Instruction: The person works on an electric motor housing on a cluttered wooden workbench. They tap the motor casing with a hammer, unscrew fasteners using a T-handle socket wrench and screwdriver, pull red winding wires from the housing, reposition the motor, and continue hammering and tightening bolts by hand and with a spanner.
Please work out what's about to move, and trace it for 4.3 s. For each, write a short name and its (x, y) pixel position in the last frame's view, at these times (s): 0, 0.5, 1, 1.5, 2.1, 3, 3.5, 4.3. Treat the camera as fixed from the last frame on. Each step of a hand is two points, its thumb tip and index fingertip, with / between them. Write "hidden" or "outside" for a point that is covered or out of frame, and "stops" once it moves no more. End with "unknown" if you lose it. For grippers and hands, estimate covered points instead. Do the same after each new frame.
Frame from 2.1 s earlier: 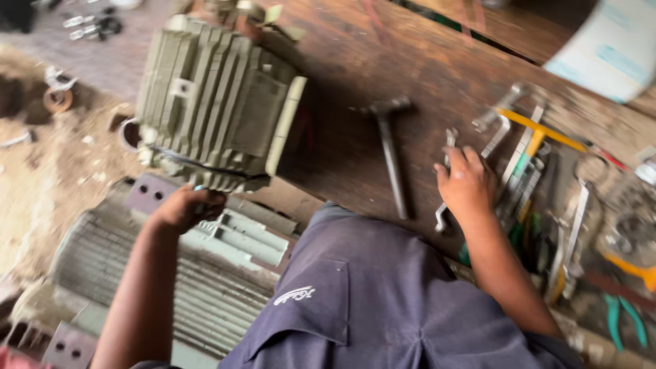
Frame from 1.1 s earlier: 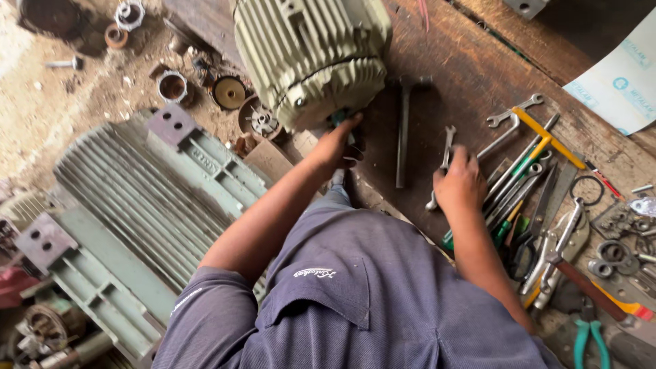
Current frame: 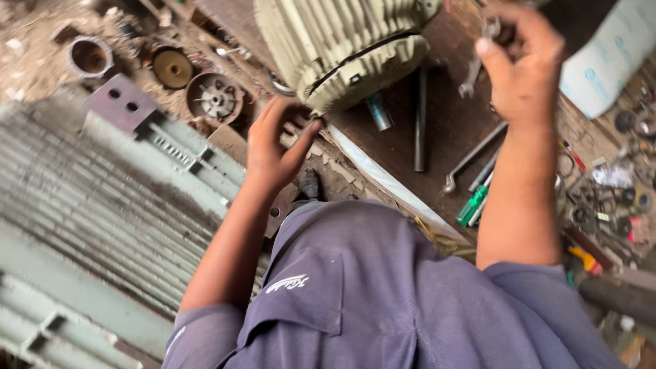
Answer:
small open-ended spanner: (479, 62) (464, 121) stops
long double-ended ring spanner: (546, 212) (546, 212) (546, 212) (546, 212) (543, 211) (461, 161) (552, 87) (302, 75)
left hand: (318, 126)/(305, 111) (348, 177)/(343, 163) (347, 165)/(340, 150) (339, 157)/(338, 152) (341, 157)/(340, 152) (358, 162)/(358, 160) (361, 158)/(364, 144) (367, 94)/(343, 88)
right hand: (480, 49)/(487, 26) (466, 151)/(478, 144) (454, 187)/(472, 183) (509, 180)/(523, 170) (530, 224)/(544, 226) (469, 167)/(464, 148) (536, 83)/(509, 90) (317, 92)/(308, 69)

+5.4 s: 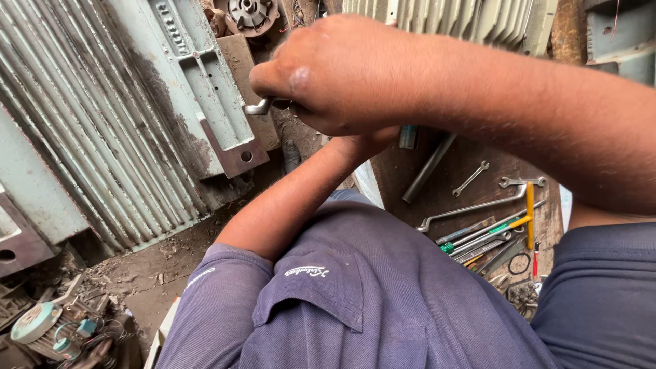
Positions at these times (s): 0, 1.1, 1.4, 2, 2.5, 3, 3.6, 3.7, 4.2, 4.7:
long double-ended ring spanner: (269, 104) (515, 131) (485, 120) (477, 106) (507, 119) (413, 97) (472, 105) (481, 106) (524, 113) (485, 134)
left hand: (409, 112)/(405, 79) (418, 102)/(415, 48) (407, 97)/(410, 51) (405, 94)/(412, 44) (409, 96)/(416, 38) (393, 99)/(408, 45) (393, 127)/(394, 90) (394, 126)/(396, 88) (410, 95)/(413, 43) (404, 101)/(412, 45)
right hand: (300, 103)/(284, 90) (553, 152)/(539, 137) (479, 137)/(490, 115) (491, 124)/(477, 102) (562, 137)/(565, 127) (467, 147)/(475, 128) (379, 127)/(370, 99) (372, 123)/(362, 95) (565, 130)/(576, 111) (515, 164)/(493, 140)

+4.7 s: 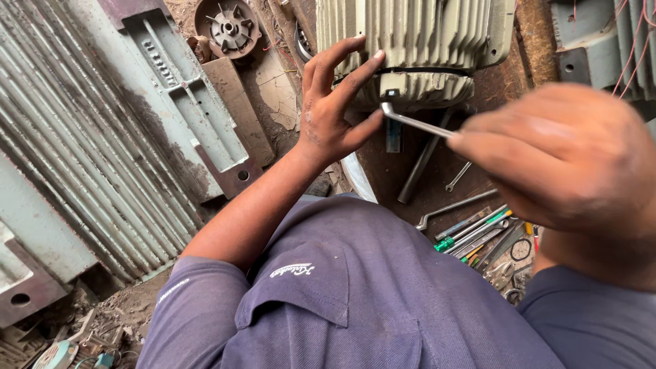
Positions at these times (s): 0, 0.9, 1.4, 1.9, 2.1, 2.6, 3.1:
pale green finned electric motor: (408, 36) (408, 36) (408, 36) (408, 36) (413, 32) (419, 6) outside
long double-ended ring spanner: (451, 134) (495, 100) (537, 178) (489, 176) stops
left hand: (381, 108)/(380, 57) (379, 102)/(379, 58) (370, 110)/(363, 52) unknown
right hand: (483, 159)/(457, 140) (521, 106)/(521, 89) (600, 191)/(601, 190) (467, 193)/(478, 186) (426, 191)/(462, 175) (435, 74)/(467, 24) outside

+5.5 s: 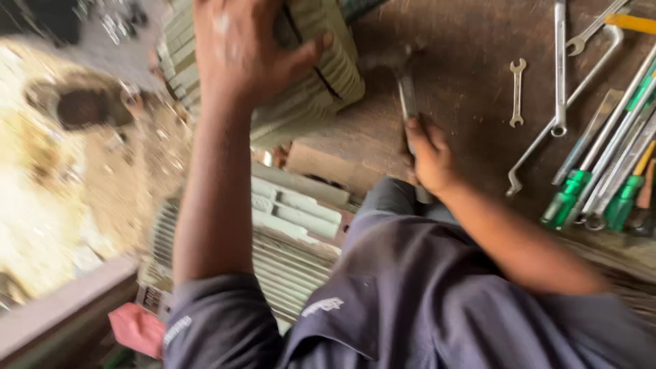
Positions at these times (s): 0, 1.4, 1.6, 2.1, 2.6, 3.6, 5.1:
pale green finned electric motor: (272, 67) (260, 60) (266, 54) (272, 58) (269, 59) (269, 55) (284, 76)
steel-handled hammer: (410, 113) (407, 5) outside outside outside (413, 2) (410, 42)
left hand: (318, 48)/(285, 6) (345, 120)/(358, 90) (348, 118)/(361, 89) (350, 124)/(361, 93) (353, 125)/(362, 93) (354, 124)/(365, 92) (290, 54)/outside
right hand: (413, 120)/(407, 127) (413, 51)/(409, 8) (393, 14)/outside (395, 7)/outside (390, 22)/outside (410, 37)/outside (404, 83)/(405, 79)

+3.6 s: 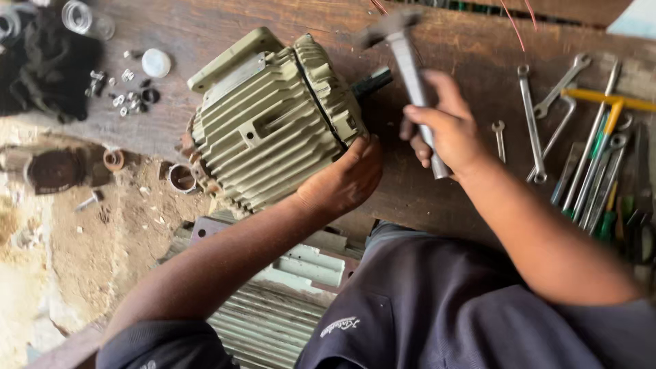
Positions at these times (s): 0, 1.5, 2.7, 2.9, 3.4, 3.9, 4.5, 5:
steel-handled hammer: (413, 87) (415, 119) (397, 81) (401, 77) (457, 196) (401, 185) (433, 184) (445, 178)
left hand: (365, 184)/(373, 155) (315, 134)/(319, 57) (311, 158)/(334, 92) (311, 156)/(335, 88) (301, 106)/(320, 54) (295, 71)/(311, 59) (293, 72)/(311, 64) (293, 76)/(314, 66)
right hand: (412, 112)/(416, 76) (408, 147)/(407, 143) (396, 104)/(408, 69) (397, 102)/(409, 66) (463, 232)/(450, 223) (421, 208)/(416, 215) (431, 208)/(422, 218) (433, 202)/(427, 216)

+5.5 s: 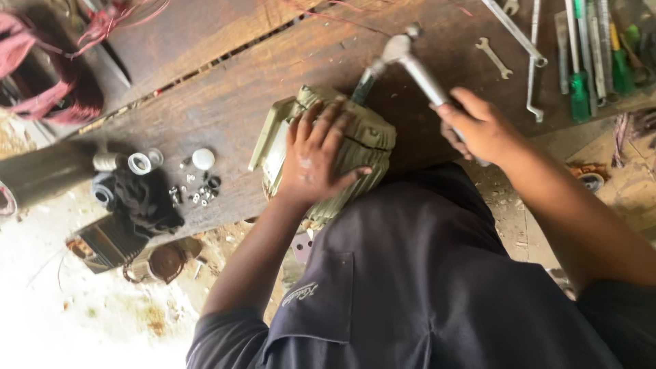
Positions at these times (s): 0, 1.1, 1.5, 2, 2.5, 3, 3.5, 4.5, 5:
pale green finned electric motor: (328, 154) (322, 140) (321, 142) (321, 146) (328, 154) (330, 151) (329, 151) (325, 152) (323, 149)
steel-handled hammer: (430, 90) (362, 85) (381, 54) (421, 63) (451, 109) (419, 131) (424, 136) (453, 97) (399, 53)
left hand: (365, 170)/(346, 112) (361, 161)/(358, 127) (364, 159)/(361, 126) (367, 155)/(361, 126) (347, 152)/(339, 109) (356, 144)/(336, 113) (360, 141)/(339, 110) (358, 142)/(319, 96) (347, 153)/(298, 114)
right hand: (446, 112)/(442, 112) (378, 92)/(373, 53) (383, 74)/(381, 35) (435, 88)/(428, 54) (466, 127)/(463, 145) (444, 137)/(453, 145) (447, 137)/(459, 143) (468, 118)/(470, 124) (407, 66)/(406, 59)

